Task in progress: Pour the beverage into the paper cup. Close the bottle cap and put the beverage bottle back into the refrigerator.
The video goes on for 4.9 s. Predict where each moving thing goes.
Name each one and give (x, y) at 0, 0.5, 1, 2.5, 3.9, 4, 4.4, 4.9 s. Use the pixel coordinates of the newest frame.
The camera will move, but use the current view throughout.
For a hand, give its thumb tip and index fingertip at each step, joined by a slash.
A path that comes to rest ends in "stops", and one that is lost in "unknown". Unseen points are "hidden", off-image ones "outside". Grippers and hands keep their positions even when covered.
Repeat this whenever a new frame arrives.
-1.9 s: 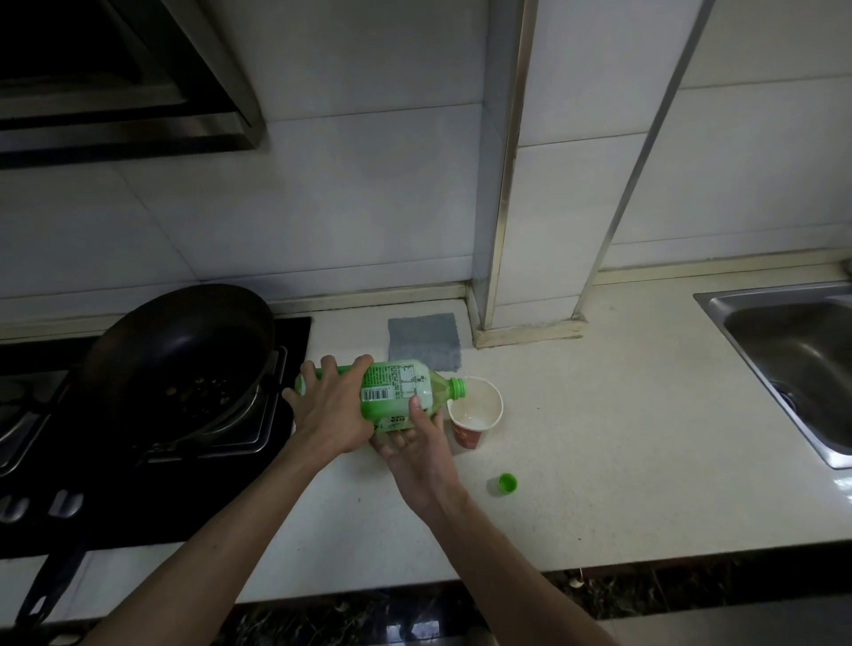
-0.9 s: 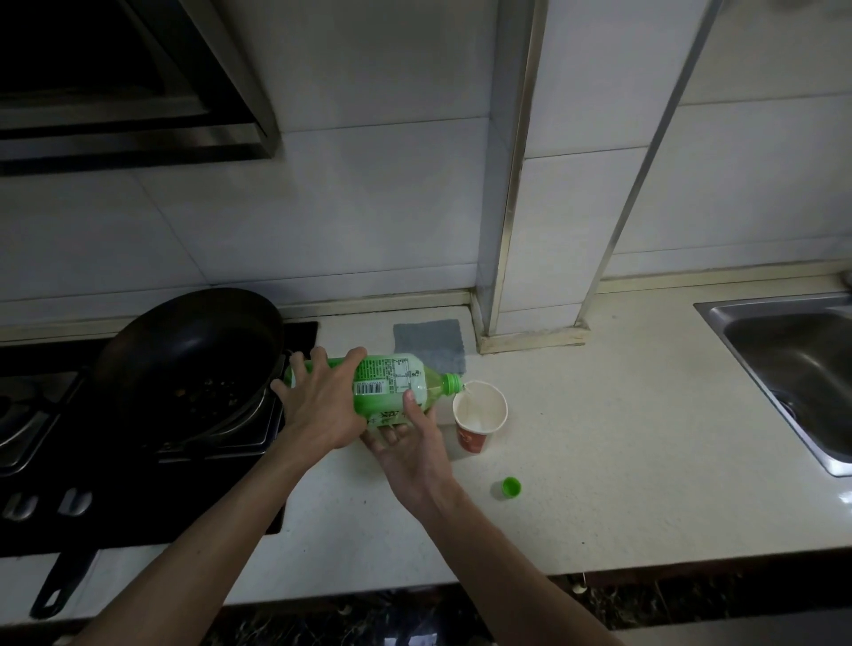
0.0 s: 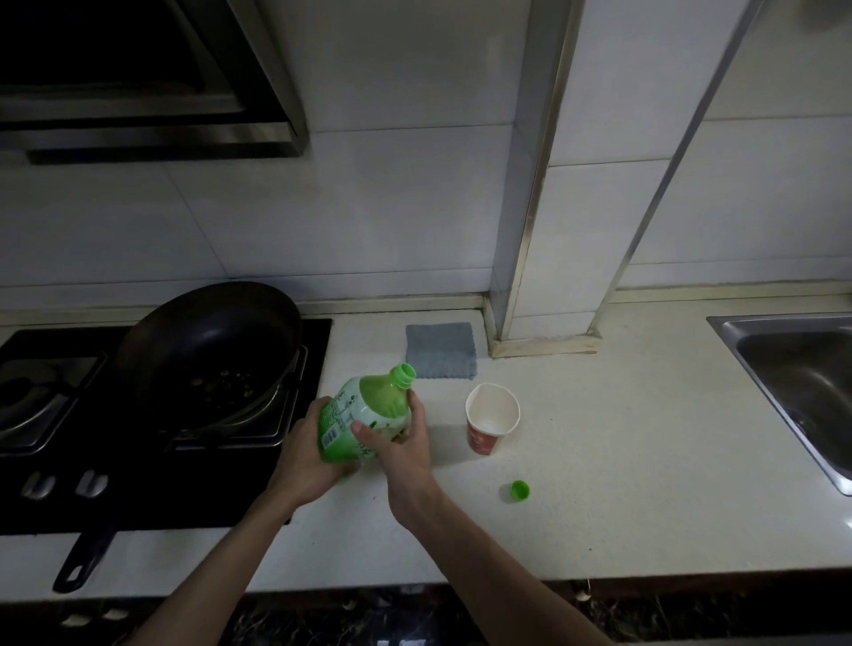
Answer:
green tea bottle: (359, 418) (376, 437) (381, 456) (382, 464) stops
left hand: (359, 471)/(345, 412) (391, 467)/(368, 423) (384, 485)/(376, 447) (384, 484)/(382, 453) (387, 506)/(377, 453) stops
right hand: (346, 432)/(387, 388) (357, 463)/(397, 402) (367, 486)/(398, 418) (390, 472)/(403, 419) (507, 504)/(529, 479) (508, 504)/(528, 478) (509, 504)/(528, 480) (509, 505)/(525, 486)

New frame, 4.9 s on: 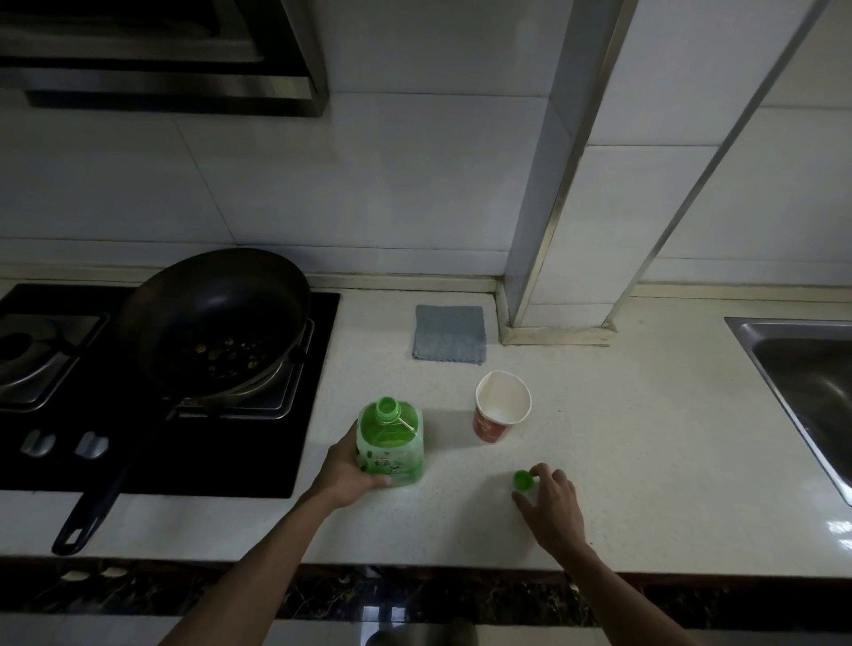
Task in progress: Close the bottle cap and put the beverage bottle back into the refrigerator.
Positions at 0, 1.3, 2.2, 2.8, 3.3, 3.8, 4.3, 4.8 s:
green tea bottle: (390, 445) (390, 445) (390, 443) (430, 417) (419, 409) (390, 410) (383, 428) (378, 441)
green bottle cap: (523, 481) (523, 481) (523, 481) hidden hidden hidden (528, 482) (438, 442)
left hand: (390, 487)/(382, 434) (391, 485)/(380, 431) (391, 485)/(381, 432) (425, 459)/(410, 397) (402, 442)/(403, 379) (380, 448)/(368, 380) (387, 470)/(371, 415) (390, 482)/(370, 420)
right hand: (512, 493)/(530, 475) (479, 425)/(512, 388) (480, 439)/(513, 401) (482, 439)/(514, 404) (482, 439)/(513, 405) (480, 445)/(511, 403) (521, 481)/(526, 477) (435, 427)/(427, 432)

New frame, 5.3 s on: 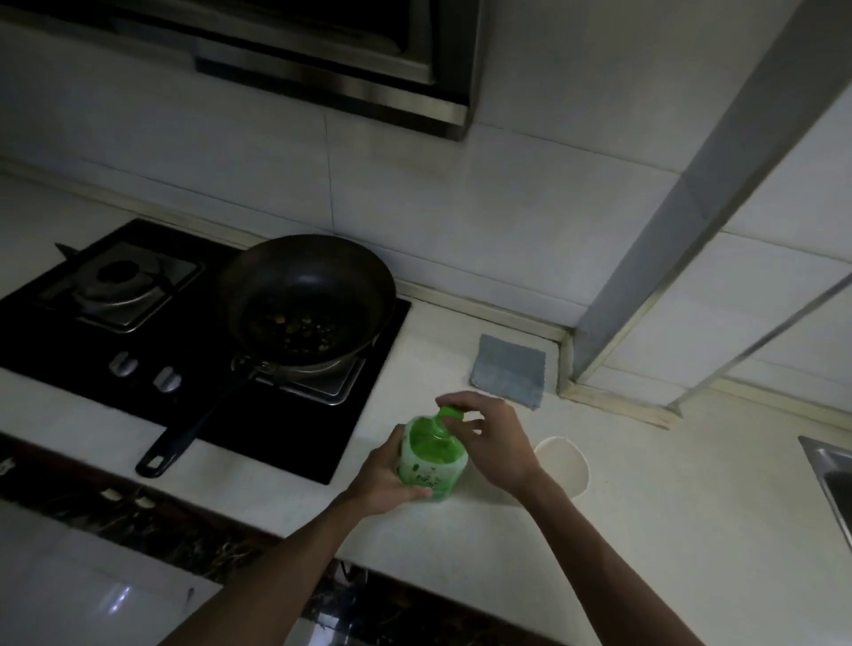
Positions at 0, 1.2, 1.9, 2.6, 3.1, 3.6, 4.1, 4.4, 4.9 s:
green tea bottle: (431, 459) (430, 460) (427, 464) (436, 464) (438, 434) (425, 333) outside outside hidden
green bottle cap: (449, 417) (443, 421) (440, 420) (449, 428) (455, 387) (442, 254) outside hidden hidden
left hand: (432, 495)/(424, 433) (429, 497)/(424, 442) (428, 499)/(424, 443) (431, 504)/(430, 439) (432, 477)/(417, 434) (343, 328)/(386, 346) outside unknown
right hand: (447, 417)/(435, 401) (440, 426)/(441, 400) (427, 420)/(445, 407) (429, 485)/(451, 422) (438, 450)/(458, 390) (438, 345)/(448, 264) outside unknown

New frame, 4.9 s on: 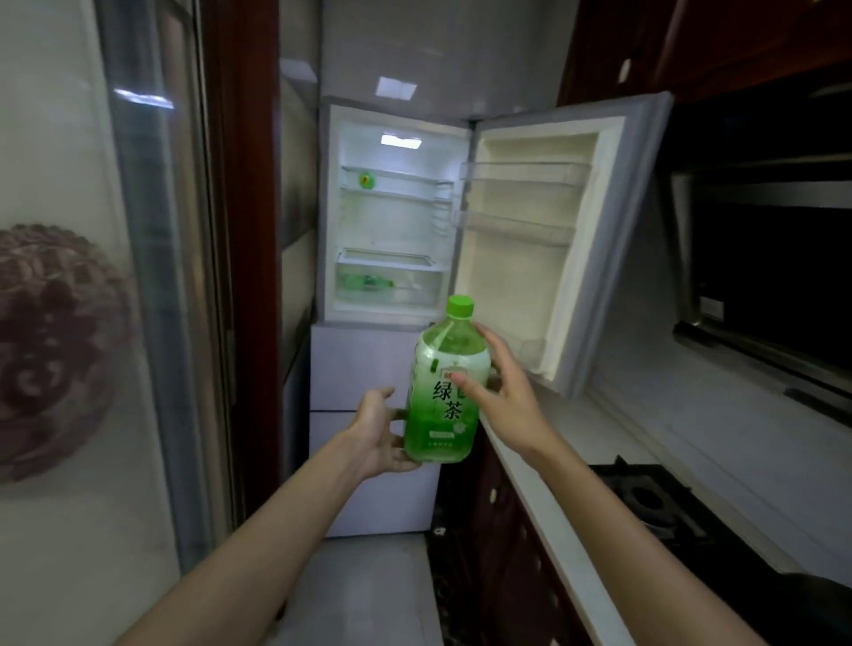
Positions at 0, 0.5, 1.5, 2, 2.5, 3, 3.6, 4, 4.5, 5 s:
green tea bottle: (446, 390) (399, 333) (372, 269) (381, 253) (373, 235) (369, 232) stops
green bottle cap: (459, 306) (407, 268) (374, 227) (381, 217) (379, 203) (374, 203) (369, 206) stops
left hand: (394, 392)/(419, 415) (360, 337)/(379, 355) (347, 274)/(361, 283) (360, 258)/(370, 266) (352, 238)/(361, 247) (355, 235)/(361, 242) (352, 237)/(360, 242) (356, 235)/(365, 238) (373, 232)/(367, 233) (370, 251)/(363, 249)
right hand: (453, 376)/(467, 328) (402, 311)/(414, 279) (373, 252)/(378, 234) (381, 237)/(386, 222) (378, 221)/(383, 210) (373, 222)/(378, 211) (369, 224)/(374, 213) (365, 221)/(373, 210) (382, 233)/(388, 223) (386, 252)/(390, 241)

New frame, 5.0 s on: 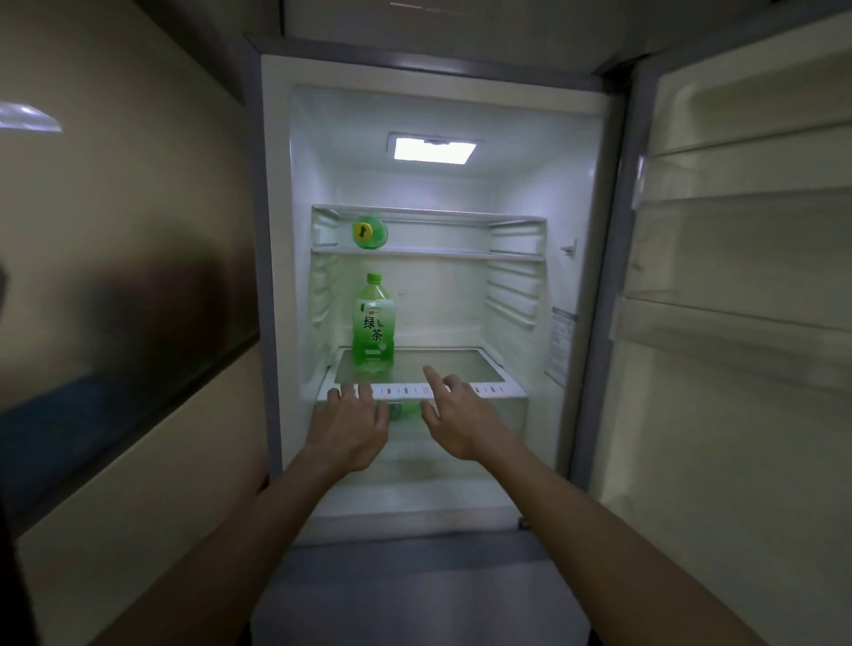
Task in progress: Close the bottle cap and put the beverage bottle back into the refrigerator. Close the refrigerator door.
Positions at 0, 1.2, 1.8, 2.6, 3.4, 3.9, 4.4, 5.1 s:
upper refrigerator door: (739, 333) (739, 333) (739, 333) (739, 333) (739, 333) outside outside (802, 417)
left hand: (383, 400)/(365, 390) outside/(425, 614) outside outside outside unknown
right hand: (422, 399)/(428, 365) outside/(610, 588) outside unknown

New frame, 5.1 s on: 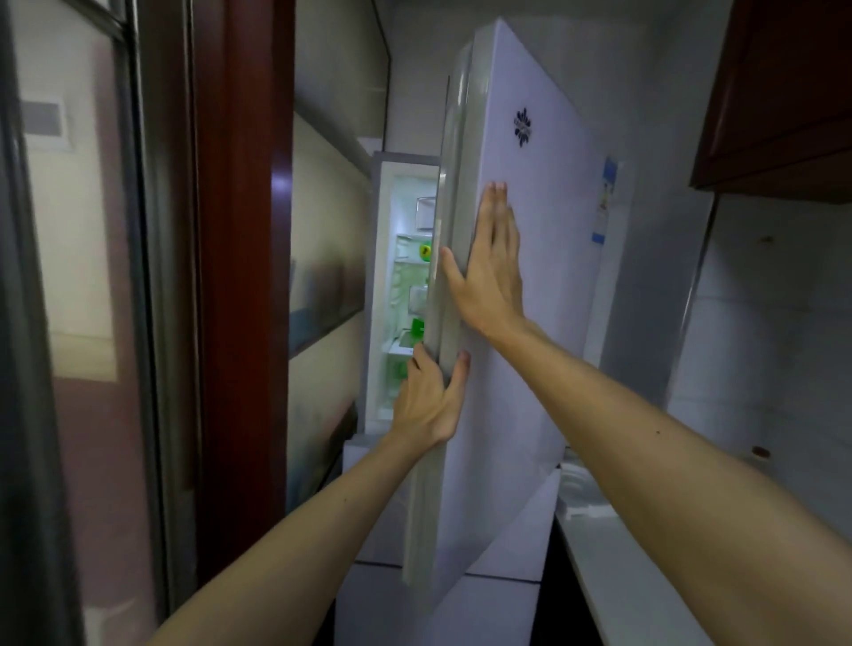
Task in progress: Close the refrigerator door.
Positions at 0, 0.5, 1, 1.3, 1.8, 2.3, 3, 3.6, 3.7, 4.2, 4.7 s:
upper refrigerator door: (519, 306) (480, 298) (470, 303) (469, 291) (458, 284) (448, 275) (448, 277) (467, 284) (473, 296) stops
left hand: (466, 352)/(429, 347) (401, 332)/(385, 329) (366, 311)/(370, 308) (355, 308)/(367, 304) (352, 300)/(361, 297) (353, 292)/(357, 304) (353, 298)/(365, 301) (356, 298)/(354, 297) (357, 300)/(349, 290) (375, 353)/(370, 340) (359, 420)/(356, 401)
right hand: (446, 242)/(498, 185) (383, 245)/(425, 195) (346, 257)/(378, 205) (343, 262)/(367, 213) (341, 259)/(361, 218) (347, 258)/(363, 221) (349, 258)/(365, 222) (359, 255)/(365, 228) (370, 265)/(373, 240) (419, 352)/(423, 332) (428, 416)/(439, 393)

